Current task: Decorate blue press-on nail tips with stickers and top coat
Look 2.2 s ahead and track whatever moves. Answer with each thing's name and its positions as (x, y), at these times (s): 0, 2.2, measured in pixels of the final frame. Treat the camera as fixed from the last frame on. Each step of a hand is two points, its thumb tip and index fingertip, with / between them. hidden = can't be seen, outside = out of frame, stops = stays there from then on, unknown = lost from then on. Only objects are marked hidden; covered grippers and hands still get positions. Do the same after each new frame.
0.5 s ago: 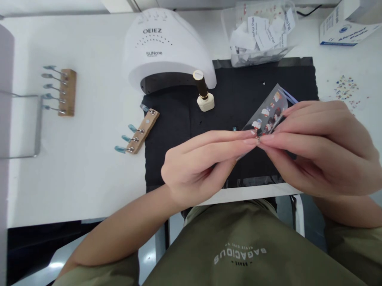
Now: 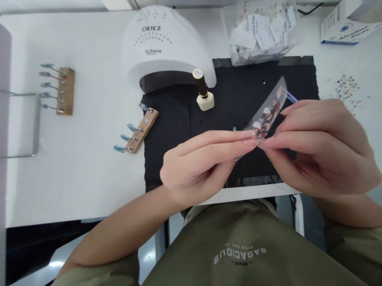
left hand: (235, 147)/(262, 154) (239, 142)/(259, 133)
right hand: (261, 139)/(261, 151) (294, 104)/(294, 108)

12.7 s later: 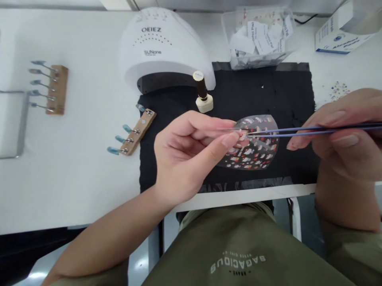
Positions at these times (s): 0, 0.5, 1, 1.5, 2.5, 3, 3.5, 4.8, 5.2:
clear nail sticker sheet: (251, 144) (256, 147) (257, 147) (259, 152) (257, 149) (255, 154) (255, 155) (258, 155) (259, 156)
purple-blue tweezers: (319, 130) (319, 129) (319, 130) (321, 128) (320, 139) (320, 137) (317, 146) (321, 146) (322, 145)
left hand: (239, 137)/(234, 128) (247, 143)/(244, 126) (248, 144)/(242, 128) (252, 147)/(250, 130) (246, 143)/(242, 128) (243, 145)/(243, 139) (249, 143)/(248, 143) (256, 146)/(267, 151) (252, 145)/(266, 152)
right hand: (323, 135)/(330, 116) (330, 126)/(332, 115) (327, 126)/(331, 114) (325, 126)/(328, 113) (325, 146)/(333, 128) (320, 141)/(335, 126) (338, 156)/(339, 144) (362, 157)/(340, 135) (343, 150)/(344, 135)

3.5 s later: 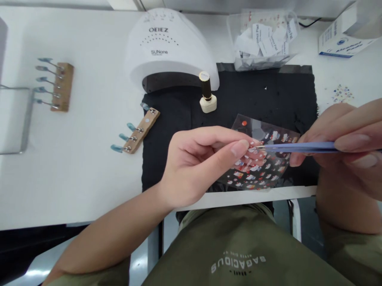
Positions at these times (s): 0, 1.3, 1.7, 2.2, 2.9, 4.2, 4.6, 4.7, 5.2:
purple-blue tweezers: (322, 148) (326, 148) (327, 147) (325, 147) (311, 157) (317, 157) stops
left hand: (255, 143)/(254, 144) (262, 147)/(273, 152) (258, 146)/(272, 153) (258, 146)/(267, 155) (254, 140)/(251, 149) (252, 144)/(258, 156) (251, 143)/(257, 157) (250, 142)/(257, 158) (258, 142)/(259, 165)
right hand: (343, 158)/(345, 146) (367, 159)/(345, 138) (348, 152)/(349, 138) (361, 154)/(346, 139) outside (338, 171)/outside (356, 167)/(353, 161) (347, 170)/(333, 152) (350, 164)/(346, 151)

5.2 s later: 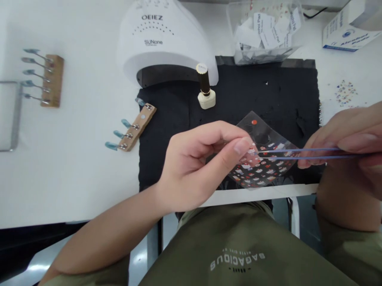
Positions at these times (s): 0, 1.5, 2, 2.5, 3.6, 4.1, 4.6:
clear nail sticker sheet: (260, 154) (269, 139) (270, 138) (258, 140) (258, 140) (264, 135) (261, 127)
purple-blue tweezers: (324, 153) (342, 120) (329, 130) (317, 139) hidden hidden (326, 139)
left hand: (260, 138)/(261, 164) (265, 154)/(267, 149) (262, 146)/(256, 149) (259, 147)/(269, 149) (261, 153)/(279, 155) (258, 140)/(262, 138) (268, 148)/(265, 141)
right hand: (364, 163)/(359, 148) (366, 106)/(359, 102) unknown

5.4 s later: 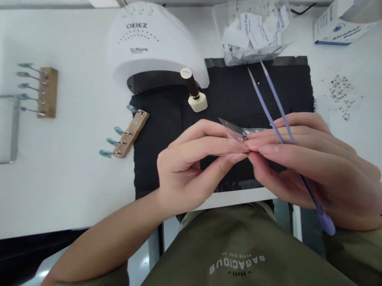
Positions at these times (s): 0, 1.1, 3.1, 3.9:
purple-blue tweezers: (288, 143) (290, 143) (317, 185) (308, 183)
left hand: (250, 158)/(257, 157) (238, 157)/(260, 139) (230, 147)/(217, 126) (226, 147)/(211, 123)
right hand: (254, 158)/(243, 164) (248, 159)/(238, 158) (295, 193)/(314, 182) (297, 186)/(290, 172)

